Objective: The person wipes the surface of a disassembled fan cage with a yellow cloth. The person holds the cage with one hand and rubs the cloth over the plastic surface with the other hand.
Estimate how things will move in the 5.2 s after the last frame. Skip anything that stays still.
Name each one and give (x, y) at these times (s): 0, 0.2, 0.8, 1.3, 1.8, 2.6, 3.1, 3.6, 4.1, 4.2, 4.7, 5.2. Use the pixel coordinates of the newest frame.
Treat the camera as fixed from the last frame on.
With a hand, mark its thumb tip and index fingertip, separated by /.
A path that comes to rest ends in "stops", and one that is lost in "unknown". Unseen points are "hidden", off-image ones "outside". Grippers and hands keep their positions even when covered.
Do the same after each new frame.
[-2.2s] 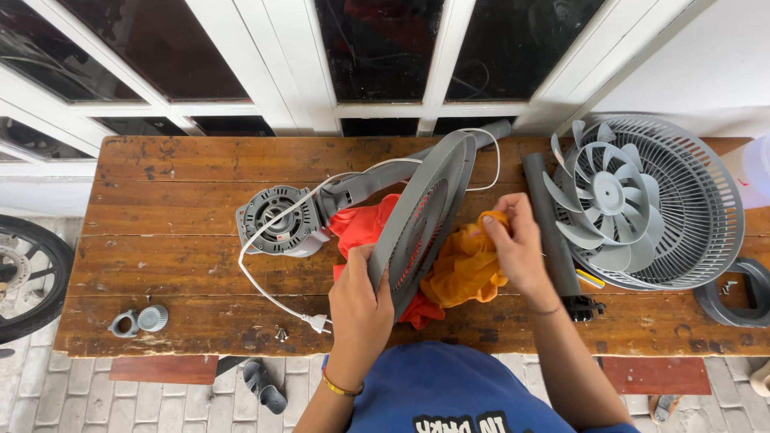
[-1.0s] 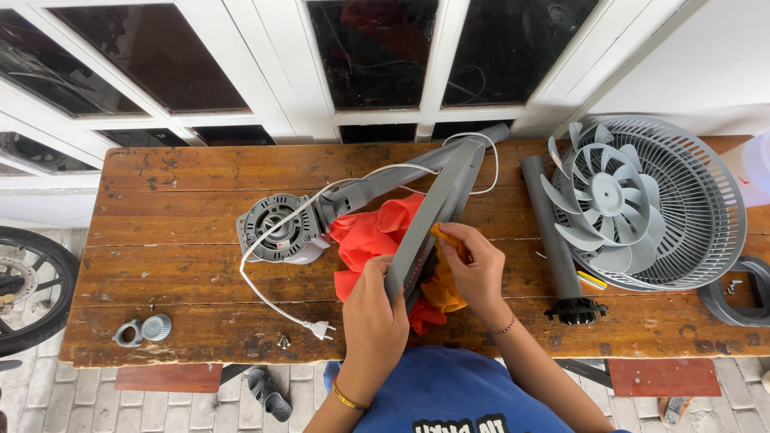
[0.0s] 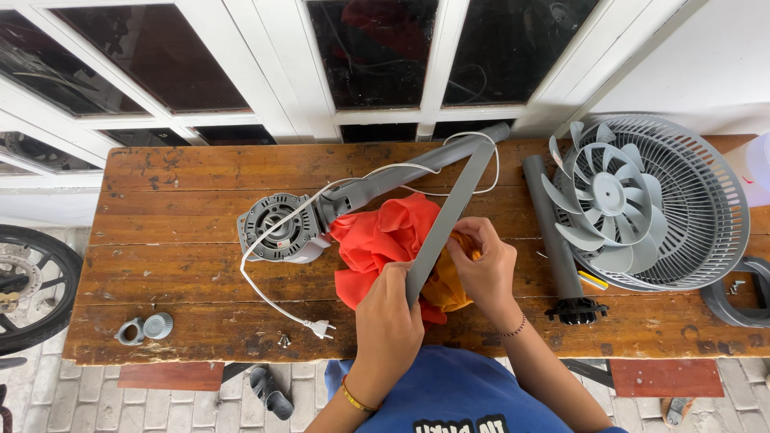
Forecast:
grey flat round fan grille: (449, 221) (445, 221) (441, 222) (444, 220) (438, 222) (427, 228) (425, 234) (435, 225) (436, 226) (432, 230) (432, 225) (410, 241)
yellow cloth: (445, 279) (442, 283) (438, 285) (433, 284) (428, 283) (434, 282) (436, 281) (426, 283) (427, 286) (431, 290) (422, 286) (433, 278)
left hand: (413, 294)/(411, 274) (409, 294)/(409, 272) (407, 300)/(406, 275) (406, 299)/(407, 276) (402, 299)/(401, 275) (402, 280)/(388, 250) (388, 282)/(380, 262) (399, 292)/(393, 269) (397, 293)/(397, 263) (398, 297)/(391, 268) (393, 293)/(392, 267) (388, 279)/(369, 245)
right hand: (447, 237)/(456, 226) (447, 240)/(453, 233) (442, 238)/(444, 230) (448, 240)/(447, 247) (439, 250)/(442, 260) (434, 244)/(435, 232) (432, 243)/(434, 233) (430, 263)/(443, 274) (440, 244)/(447, 257) (443, 241)/(449, 246) (433, 243)/(442, 257) (433, 240)/(435, 222)

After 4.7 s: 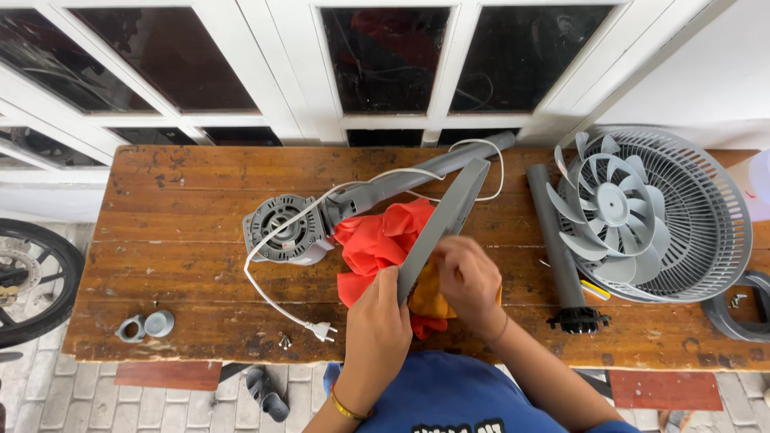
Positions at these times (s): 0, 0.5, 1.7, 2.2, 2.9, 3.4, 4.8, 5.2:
grey flat round fan grille: (442, 231) (420, 246) (429, 238) (430, 240) (429, 237) (420, 248) (433, 229) (429, 238)
left hand: (400, 298)/(400, 272) (396, 284)/(378, 249) (387, 296)/(390, 251) (387, 300)/(391, 252) (387, 308)/(389, 259) (376, 294)/(376, 260) (392, 288)/(389, 254) (383, 287)/(377, 256)
right hand: (441, 249)/(451, 263) (440, 246)/(443, 228) (432, 243)/(429, 239) (439, 237)/(446, 240) (437, 246)/(448, 253) (430, 250)/(439, 237) (439, 256)/(428, 254) (436, 244)/(437, 241)

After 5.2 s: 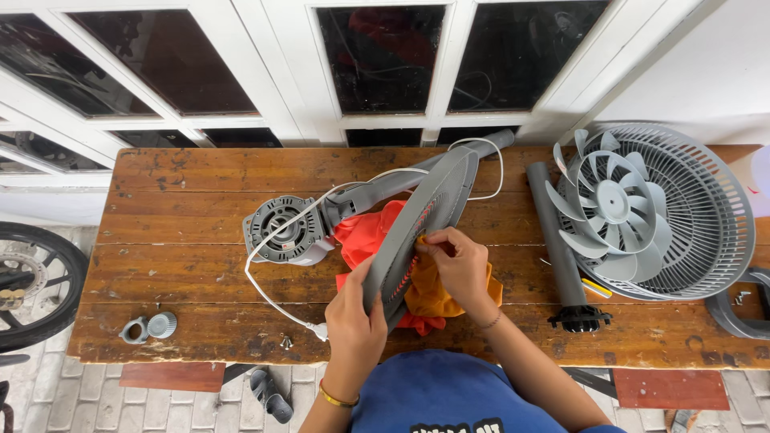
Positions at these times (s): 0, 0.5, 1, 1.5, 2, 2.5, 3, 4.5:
grey flat round fan grille: (420, 237) (416, 236) (426, 229) (424, 230) (430, 225) (432, 225) (432, 228) (437, 232)
left hand: (376, 287)/(369, 256) (383, 282)/(374, 257) (391, 285)/(385, 260) (393, 284)/(385, 259) (400, 286)/(392, 258) (399, 284)/(393, 259) (397, 286)/(391, 264) (400, 300)/(396, 278)
right hand: (429, 243)/(431, 239) (428, 249)/(429, 231) (424, 249)/(429, 237) (429, 246)/(426, 234) (430, 243)/(441, 238) (432, 251)/(425, 247) (427, 263)/(423, 265) (442, 250)/(439, 252)

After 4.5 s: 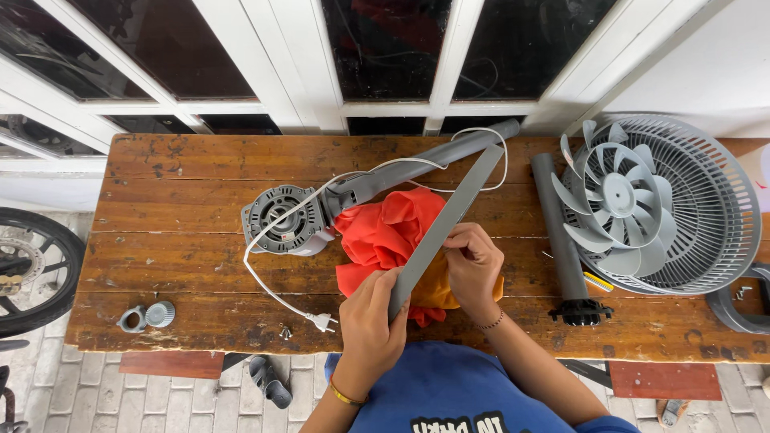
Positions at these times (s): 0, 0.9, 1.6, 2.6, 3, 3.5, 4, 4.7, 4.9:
grey flat round fan grille: (444, 226) (413, 232) (387, 230) (420, 223) (417, 225) (441, 213) (448, 214) stops
yellow cloth: (437, 284) (450, 267) (462, 253) (450, 269) (463, 261) (447, 276) stops
left hand: (405, 295)/(401, 272) (373, 255)/(351, 241) (328, 262)/(312, 244) (373, 282)/(371, 256) (371, 283)/(368, 257) (391, 283)/(387, 258) (399, 294)/(399, 260) stops
right hand: (448, 244)/(445, 246) (464, 246)/(473, 213) (506, 236)/(510, 228) (455, 231)/(467, 217) (493, 217)/(497, 215) (451, 224)/(454, 220) stops

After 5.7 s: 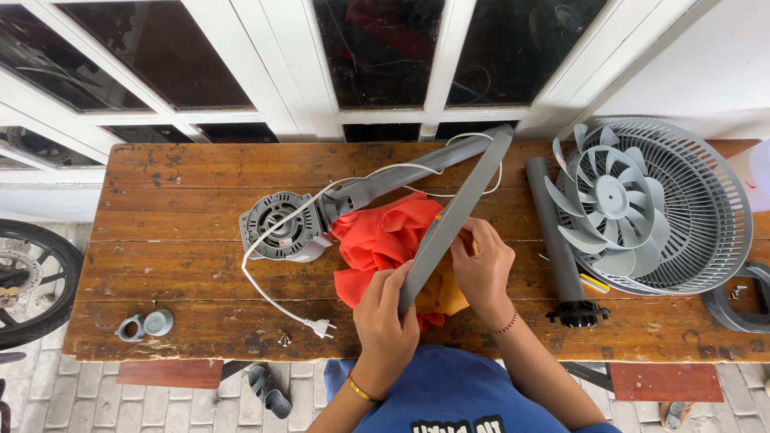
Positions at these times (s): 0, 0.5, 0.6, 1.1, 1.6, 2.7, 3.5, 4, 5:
grey flat round fan grille: (451, 221) (446, 219) (446, 220) (446, 217) (436, 212) (447, 223) (444, 223) (437, 220) (411, 222)
yellow cloth: (443, 286) (442, 284) (441, 285) (437, 285) (439, 268) (443, 285) (435, 287) (435, 283) (459, 254)
left hand: (405, 301)/(409, 262) (402, 299)/(403, 263) (402, 299)/(404, 263) (395, 297)/(397, 264) (384, 285)/(383, 261) (400, 302)/(403, 268) (401, 304)/(402, 270) (393, 297)/(394, 271) (358, 277)/(354, 265)
right hand: (455, 230)/(456, 219) (450, 221)/(449, 223) (451, 223)/(451, 226) (431, 248)/(440, 253) (449, 237)/(452, 228) (452, 226)/(457, 218) (450, 242)/(451, 254) (445, 232)/(454, 227) (482, 245)/(493, 248)

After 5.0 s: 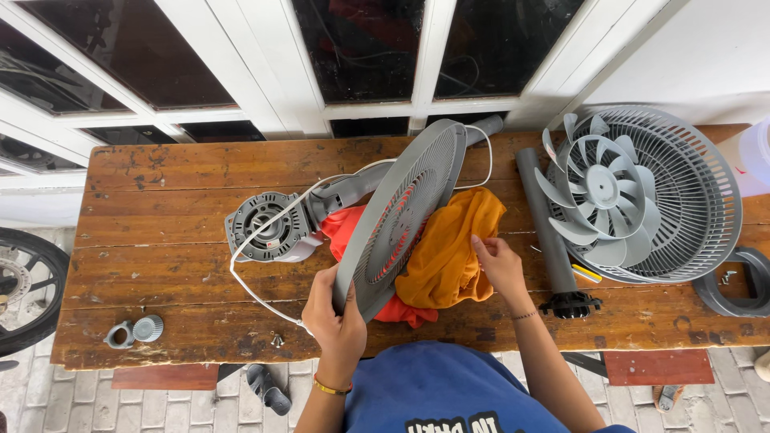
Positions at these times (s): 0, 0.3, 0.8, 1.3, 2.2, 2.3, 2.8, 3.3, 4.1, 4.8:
grey flat round fan grille: (401, 220) (402, 223) (393, 229) (386, 227) (388, 223) (389, 223) (387, 225) (419, 223) (431, 234) (427, 225)
yellow cloth: (451, 250) (448, 251) (455, 253) (453, 253) (454, 251) (458, 250) (463, 245) (467, 252) stops
left hand: (349, 278)/(345, 266) (354, 281)/(350, 267) (339, 281)/(335, 266) (327, 278)/(321, 263) (331, 276)/(324, 261) (331, 274)/(325, 261) (331, 278)/(325, 264) (360, 296)/(358, 274) (382, 308)/(382, 279) (380, 305)/(378, 279)
right hand: (473, 240)/(485, 243) (471, 237)/(491, 213) (489, 239)/(482, 236) (460, 267)/(452, 245) (472, 257)/(472, 242) (457, 276)/(452, 263) (422, 297)/(428, 284) (447, 243)/(443, 226) (441, 230)/(446, 223) (437, 227)/(437, 219)

